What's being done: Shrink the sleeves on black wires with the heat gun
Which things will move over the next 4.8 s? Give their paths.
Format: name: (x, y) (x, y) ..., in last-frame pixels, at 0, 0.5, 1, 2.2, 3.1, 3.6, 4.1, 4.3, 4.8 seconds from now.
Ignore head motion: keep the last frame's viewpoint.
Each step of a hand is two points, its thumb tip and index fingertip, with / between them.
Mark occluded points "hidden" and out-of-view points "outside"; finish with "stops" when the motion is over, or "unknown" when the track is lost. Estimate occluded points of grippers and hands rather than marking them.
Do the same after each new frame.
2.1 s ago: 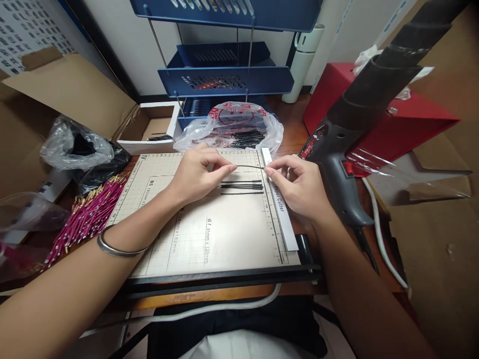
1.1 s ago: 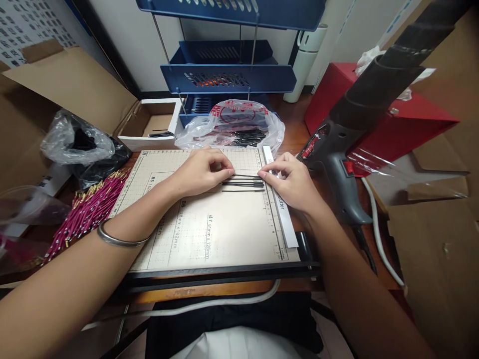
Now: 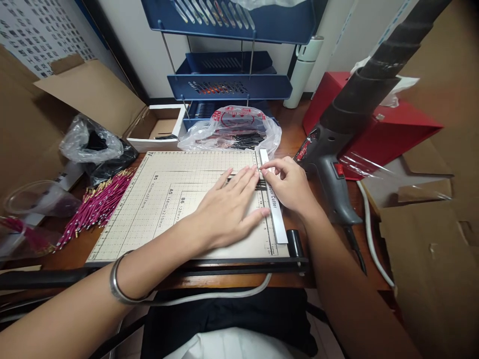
left hand: (269, 205)/(258, 172) (261, 197)/(255, 174) (264, 207)/(256, 175) (268, 220)/(258, 184) (233, 170)/(232, 174) (234, 173)/(234, 176) stops
right hand: (264, 170)/(258, 170) (270, 175)/(261, 172) (262, 176)/(258, 177) (274, 173)/(271, 169) (247, 155)/(251, 141) (244, 172)/(252, 146) (244, 171)/(250, 148) stops

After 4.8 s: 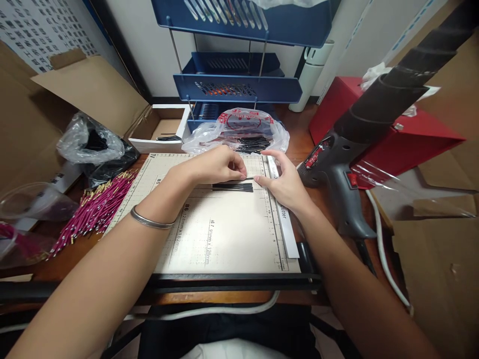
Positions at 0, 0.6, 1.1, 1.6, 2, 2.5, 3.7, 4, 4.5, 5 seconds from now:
black wire with sleeve: (238, 178) (238, 178) (238, 177) (246, 177) (246, 177) (236, 179) (247, 166) (248, 166) stops
left hand: (243, 177)/(243, 181) (244, 178)/(244, 180) (244, 180)/(241, 181) (241, 182)/(240, 185) (242, 181)/(242, 185) (243, 177)/(242, 179) (247, 164)/(246, 166) stops
right hand: (256, 177)/(260, 154) (257, 177)/(259, 155) (257, 178)/(259, 154) (256, 181)/(256, 155) (257, 181)/(256, 156) (259, 179)/(257, 156) (258, 166)/(258, 149) (255, 165)/(255, 150) (251, 163)/(256, 152) (251, 163)/(256, 152)

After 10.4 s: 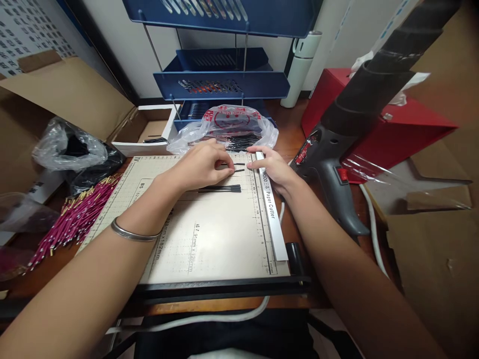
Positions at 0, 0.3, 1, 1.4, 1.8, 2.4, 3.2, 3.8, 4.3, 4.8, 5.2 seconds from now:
left hand: (231, 170)/(231, 173) (232, 167)/(233, 170) (234, 166)/(234, 168) (234, 165)/(233, 167) (234, 165)/(233, 167) (233, 165)/(232, 167) (233, 165)/(232, 166) (233, 165)/(232, 167) (233, 165)/(233, 168) (234, 165)/(232, 168) (231, 181)/(229, 184)

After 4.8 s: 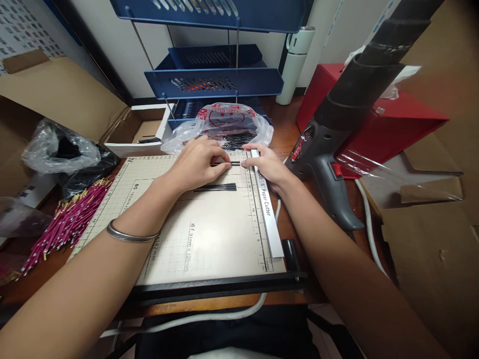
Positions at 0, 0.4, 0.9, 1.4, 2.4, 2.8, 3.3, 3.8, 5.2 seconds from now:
black wire with sleeve: (216, 184) (217, 184) (229, 172) stops
black wire with sleeve: (216, 186) (216, 186) (216, 186) (216, 186) (216, 186) (216, 186) (216, 186) (217, 188) (233, 172)
left hand: (229, 164)/(228, 167) (226, 180)/(224, 183) (227, 171)/(227, 174) (228, 168)/(227, 171) (228, 167)/(228, 169) (229, 167)/(227, 169) (228, 176)/(225, 180) (226, 183)/(225, 188) (228, 170)/(229, 174)

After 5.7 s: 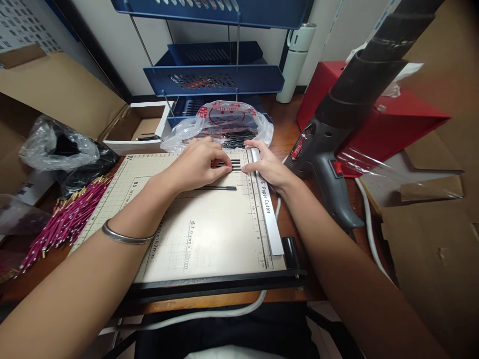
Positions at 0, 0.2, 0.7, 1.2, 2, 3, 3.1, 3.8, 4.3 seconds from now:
black wire with sleeve: (216, 187) (216, 187) (216, 187) (219, 187) (232, 176) stops
black wire with sleeve: (216, 189) (216, 189) (216, 189) (216, 189) (216, 189) (216, 189) (216, 189) (222, 188) (232, 178)
left hand: (229, 167)/(230, 171) (228, 168)/(229, 171) (229, 169)/(228, 172) (228, 184)/(225, 189) (233, 176)/(229, 178) (226, 172)/(227, 176) (226, 172)/(227, 177) (225, 185)/(222, 190) (229, 177)/(226, 181)

